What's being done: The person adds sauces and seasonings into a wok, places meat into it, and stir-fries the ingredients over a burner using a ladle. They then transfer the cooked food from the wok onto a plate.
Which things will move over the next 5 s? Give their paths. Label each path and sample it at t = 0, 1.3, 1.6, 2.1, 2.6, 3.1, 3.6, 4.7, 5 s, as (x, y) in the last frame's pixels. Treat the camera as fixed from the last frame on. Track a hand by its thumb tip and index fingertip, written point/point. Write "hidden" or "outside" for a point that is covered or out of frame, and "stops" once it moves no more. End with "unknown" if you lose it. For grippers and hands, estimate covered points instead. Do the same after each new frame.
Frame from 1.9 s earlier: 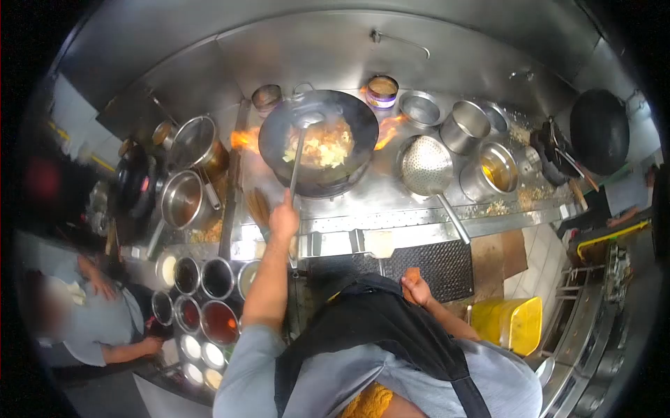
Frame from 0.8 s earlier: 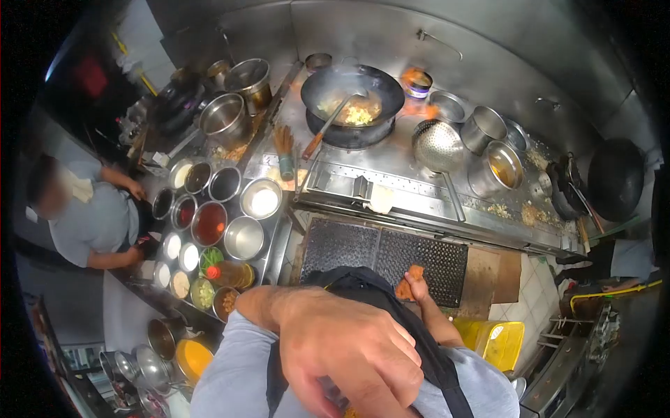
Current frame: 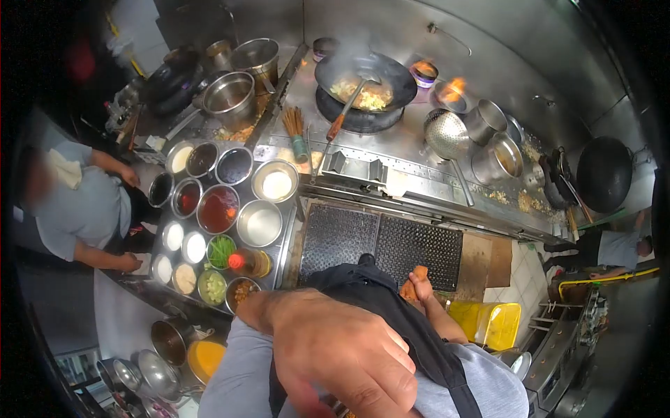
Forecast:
orange cloth: (414, 284) (429, 237) (426, 229) (419, 220) (398, 155) (424, 209) (418, 206) (381, 122) (374, 120)
left hand: outside (398, 194)/(399, 193) (324, 110)/(319, 103) (232, 96)/(236, 98) (342, 126)/(333, 110) (344, 122)/(337, 109) (344, 119)/(339, 110) (326, 124)/(327, 104) (326, 134)/(322, 120)
right hand: (411, 272)/(412, 272) (421, 235)/(421, 236) (425, 215)/(421, 218) (418, 207)/(416, 210) (402, 140)/(397, 145) (428, 196)/(423, 200) (418, 192)/(415, 195) (387, 106)/(378, 115) (374, 110)/(371, 112)

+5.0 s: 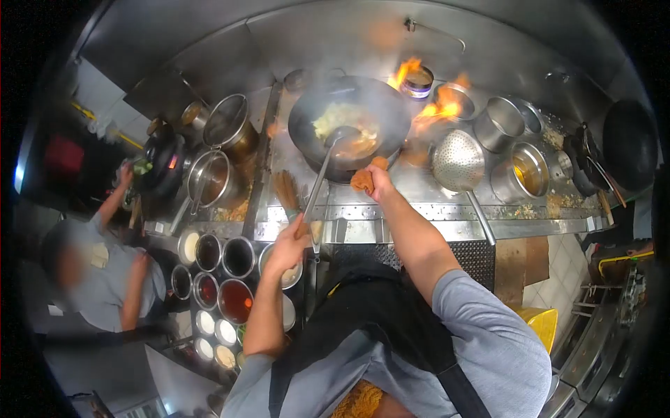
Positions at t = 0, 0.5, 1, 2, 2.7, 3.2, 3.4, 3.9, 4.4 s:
metal ladle with wooden handle: (321, 175) (327, 181) (331, 187) (320, 180) (326, 165) (317, 170) (323, 174) (318, 188) (318, 188)
black wok with stir-fry: (349, 123) (357, 141) (357, 142) (352, 129) stops
orange cloth: (366, 177) (374, 215) (372, 216) (365, 179) (414, 259) (429, 264) (420, 261) (406, 253) hidden
left hand: (307, 236)/(301, 215) (308, 243)/(302, 222) (308, 252)/(302, 228) (299, 246)/(293, 224) (310, 218)/(304, 197) (306, 221)/(300, 201) (315, 222)/(309, 202) (340, 308)/(340, 305) (405, 364)/(409, 365)
right hand: (363, 165)/(361, 166) (374, 207)/(370, 204) (371, 205)/(367, 202) (366, 167)/(363, 168) (417, 240)/(415, 240) (426, 252)/(424, 253) (417, 252)/(416, 251) (417, 252)/(418, 251) (409, 264)/(411, 262)

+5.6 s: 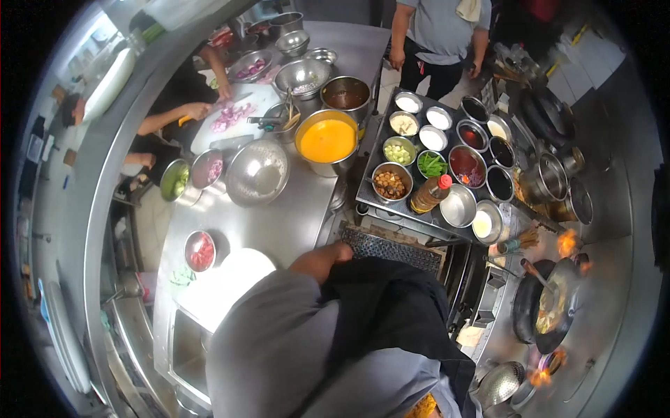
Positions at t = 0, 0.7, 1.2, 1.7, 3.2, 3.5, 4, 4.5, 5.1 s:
orange cloth: hidden hidden hidden hidden (404, 349) (443, 354) (478, 336) stops
handful of green scallions: hidden hidden hidden hidden (426, 149) (485, 195) (551, 320) stops
left hand: (348, 258)/(344, 262) (336, 296)/(332, 293) (357, 270)/(355, 270) (382, 233)/(378, 233) (444, 154)/(438, 152) (520, 226)/(515, 223) (583, 309)/(585, 304) (423, 253)/(423, 253) (202, 269)/(202, 272)
right hand: (432, 331)/(430, 333) (431, 341)/(430, 342) (425, 367)/(423, 367) (402, 362)/(399, 363) (411, 342)/(409, 342) (450, 349)/(451, 352) (476, 333)/(481, 336) (472, 337)/(471, 343) (442, 295)/(445, 296)

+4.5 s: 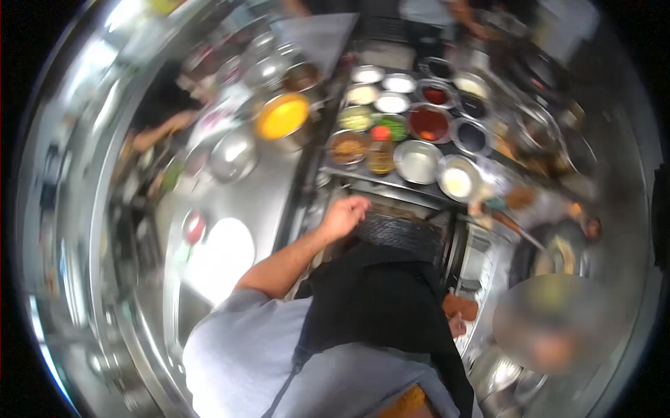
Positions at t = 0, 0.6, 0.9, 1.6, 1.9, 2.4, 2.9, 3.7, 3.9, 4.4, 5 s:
small steel bowl: (194, 228) (201, 230) (203, 199) (523, 289) (530, 327) (541, 299) (521, 332) (495, 361) (510, 351) (563, 252) (577, 203)
raw red meat slices: (195, 230) (201, 232) (202, 202) (522, 286) (529, 321) (540, 293) (521, 325) (495, 356) (511, 347) (563, 252) (576, 202)
wire mesh strainer: (578, 152) (578, 152) (578, 152) (578, 152) (578, 150) (552, 123) (545, 124) stops
metal tongs: (490, 222) (490, 222) (490, 222) (490, 222) (490, 222) (490, 222) (490, 222) (481, 234) (476, 262) (559, 207) (584, 145)
left hand: (362, 205)/(365, 205) (200, 245)/(201, 248) (201, 212)/(202, 215) (533, 159)/(530, 150) (533, 120)/(536, 110) (505, 136)/(506, 124) (497, 145)/(500, 132) (465, 243)/(468, 237) (443, 257)/(453, 247) (548, 191)/(567, 182) (577, 126)/(587, 127)
right hand: (458, 309)/(460, 317) (412, 258)/(417, 259) (406, 233)/(410, 231) (518, 313)/(522, 309) (520, 343)/(520, 343) (533, 316)/(531, 318) (512, 350)/(510, 351) (481, 379)/(481, 378) (498, 369)/(498, 368) (560, 270)/(557, 272) (576, 217)/(576, 218)

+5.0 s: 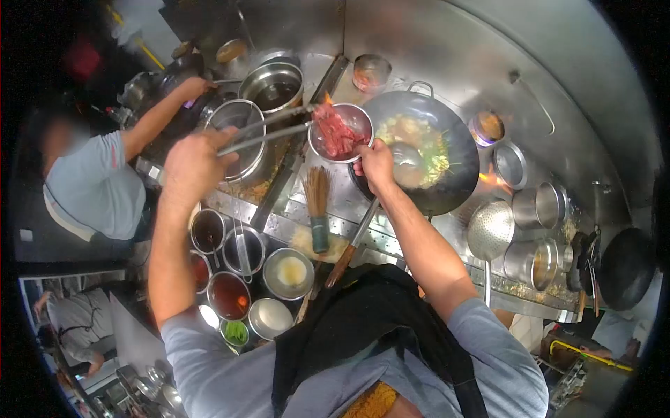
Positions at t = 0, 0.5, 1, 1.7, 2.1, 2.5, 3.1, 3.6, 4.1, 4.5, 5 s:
small steel bowl: (341, 133) (328, 124) (343, 136) (340, 143) (328, 136) (317, 124) (333, 137) (332, 142) (309, 131) (318, 135) (326, 141)
raw red meat slices: (338, 134) (326, 128) (340, 139) (342, 148) (327, 142) (318, 133) (334, 144) (333, 150) (310, 141) (319, 142) (328, 148)
metal tongs: (262, 130) (243, 95) (245, 84) (284, 157) (256, 141) (230, 89) (241, 90) (273, 148) (236, 97) (245, 95) (267, 147)
left hand: (231, 155)/(233, 129) (222, 103)/(222, 92) (233, 94)/(229, 92) (264, 173)/(265, 147) (225, 164)/(227, 139) (208, 104)/(205, 88) (219, 108)/(217, 96) (247, 165)/(254, 138) (200, 119)/(203, 95) (231, 97)/(228, 91) (237, 153)/(241, 132)
right hand: (360, 145)/(361, 145) (345, 134)/(347, 136) (364, 149)/(364, 150) (358, 153)/(358, 154) (349, 147)/(349, 149) (335, 132)/(335, 132) (352, 146)/(352, 152) (354, 151)/(356, 156) (328, 138)/(328, 141) (339, 143)/(338, 146) (346, 148)/(346, 151)

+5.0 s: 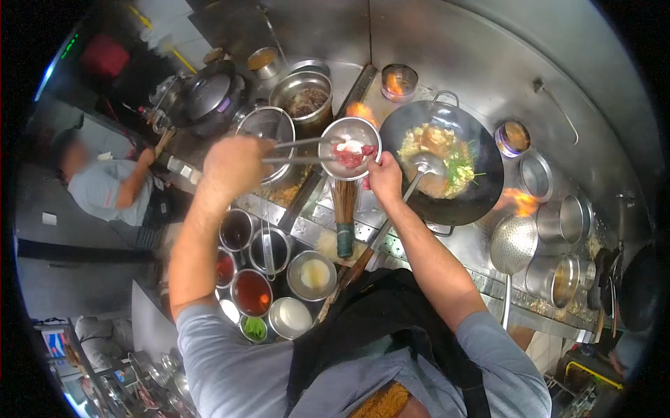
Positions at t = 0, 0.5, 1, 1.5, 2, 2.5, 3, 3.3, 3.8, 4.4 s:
small steel bowl: (350, 148) (349, 150) (344, 148) (347, 150) (349, 149) (347, 153) (346, 153) (351, 152) (385, 153) (494, 249)
raw red meat slices: (352, 156) (347, 157) (358, 153) (356, 159) (358, 157) (357, 159) (353, 160) (323, 125) hidden hidden
metal tongs: (293, 153) (297, 165) (303, 161) (268, 120) (271, 96) (308, 162) (304, 167) (274, 141) (279, 97) (302, 258)
left hand: (263, 157)/(268, 139) (271, 180)/(274, 158) (276, 176)/(281, 153) (244, 139)/(245, 122) (256, 115)/(253, 102) (279, 177)/(284, 153) (274, 182)/(279, 161) (249, 160)/(253, 137) (259, 110)/(260, 101) (302, 282)/(282, 265)
right hand: (369, 156)/(369, 159) (371, 161)/(370, 159) (365, 159)/(363, 159) (367, 158)/(366, 163) (371, 157)/(370, 163) (372, 161)/(373, 167) (369, 161)/(372, 168) (374, 160)/(376, 166) (406, 166)/(407, 172) (505, 272)/(503, 275)

